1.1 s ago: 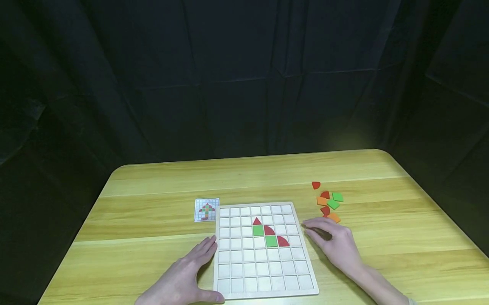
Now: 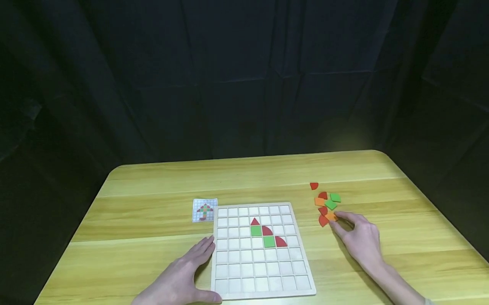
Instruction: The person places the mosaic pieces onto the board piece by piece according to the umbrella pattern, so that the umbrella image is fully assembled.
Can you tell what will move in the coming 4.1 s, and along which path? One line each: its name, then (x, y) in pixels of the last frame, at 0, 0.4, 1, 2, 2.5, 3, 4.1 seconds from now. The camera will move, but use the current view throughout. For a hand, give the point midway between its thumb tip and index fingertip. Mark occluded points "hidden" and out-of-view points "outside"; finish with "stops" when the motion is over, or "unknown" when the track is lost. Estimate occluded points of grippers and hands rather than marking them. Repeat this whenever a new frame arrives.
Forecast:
orange square tile: (331, 216) (331, 215) (293, 231) (259, 243) stops
right hand: (337, 215) (338, 214) (302, 230) (270, 240) (267, 240) (268, 239) (322, 217)

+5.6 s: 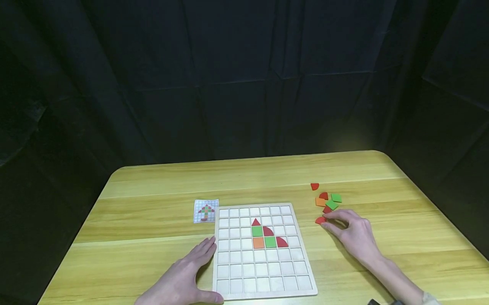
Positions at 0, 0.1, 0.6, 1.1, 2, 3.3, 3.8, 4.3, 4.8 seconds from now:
red quarter-circle tile: (320, 220) (318, 221) (297, 224) (268, 232) (246, 233) stops
right hand: (327, 218) (325, 218) (305, 221) (279, 229) (256, 231) (259, 230) (286, 221) (317, 206) (340, 202)

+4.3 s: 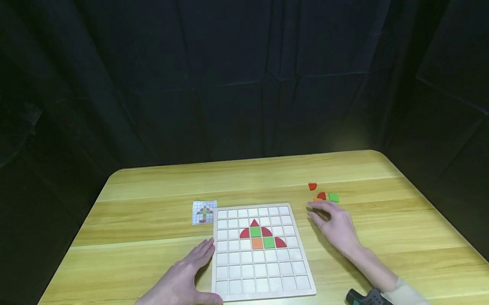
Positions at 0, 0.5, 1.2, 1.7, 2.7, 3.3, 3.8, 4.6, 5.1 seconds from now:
green square tile: (329, 204) (328, 203) (329, 203) (328, 204) (288, 223) (267, 233) (251, 243) (246, 244) (245, 244)
right hand: (315, 206) (337, 201) (338, 202) (337, 203) (300, 221) (279, 231) (264, 238) (257, 240) (256, 241)

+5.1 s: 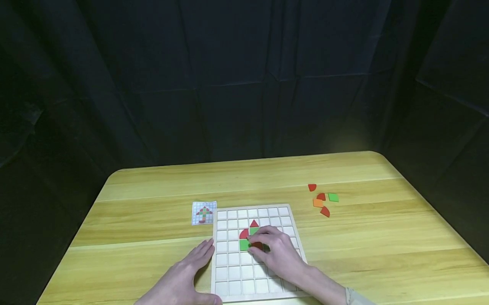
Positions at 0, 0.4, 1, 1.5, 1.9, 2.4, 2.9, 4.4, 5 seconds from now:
red quarter-circle tile: (325, 212) (325, 212) (325, 212) (325, 212) (326, 206) (325, 205) (324, 206) (255, 242) (234, 247)
right hand: (256, 242) (261, 240) (315, 217) (338, 212) (335, 205) (332, 203) (332, 203) (265, 237) (245, 244)

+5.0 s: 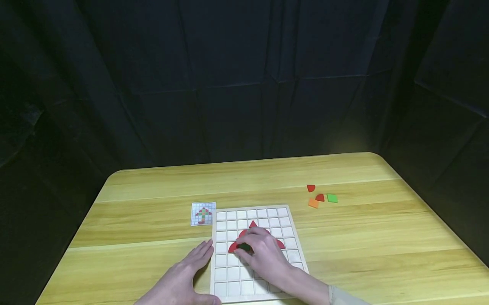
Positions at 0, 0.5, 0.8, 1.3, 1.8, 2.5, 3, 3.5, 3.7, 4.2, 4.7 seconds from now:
green square tile: (332, 198) (332, 198) (332, 198) (332, 198) (332, 198) (330, 196) (330, 199) (312, 212) (302, 218) (284, 232) (267, 245)
right hand: (244, 244) (243, 244) (249, 240) (299, 213) (332, 197) (339, 195) (339, 197) (322, 211) (313, 216) (295, 230) (278, 242)

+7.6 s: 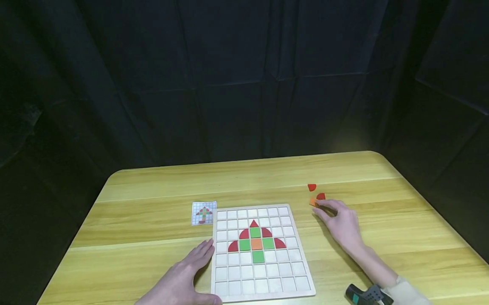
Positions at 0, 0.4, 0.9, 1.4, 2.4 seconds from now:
orange square tile: (313, 202) (314, 202) (313, 202) (310, 206) (272, 252)
right hand: (320, 203) (324, 200) (322, 200) (320, 204) (284, 250)

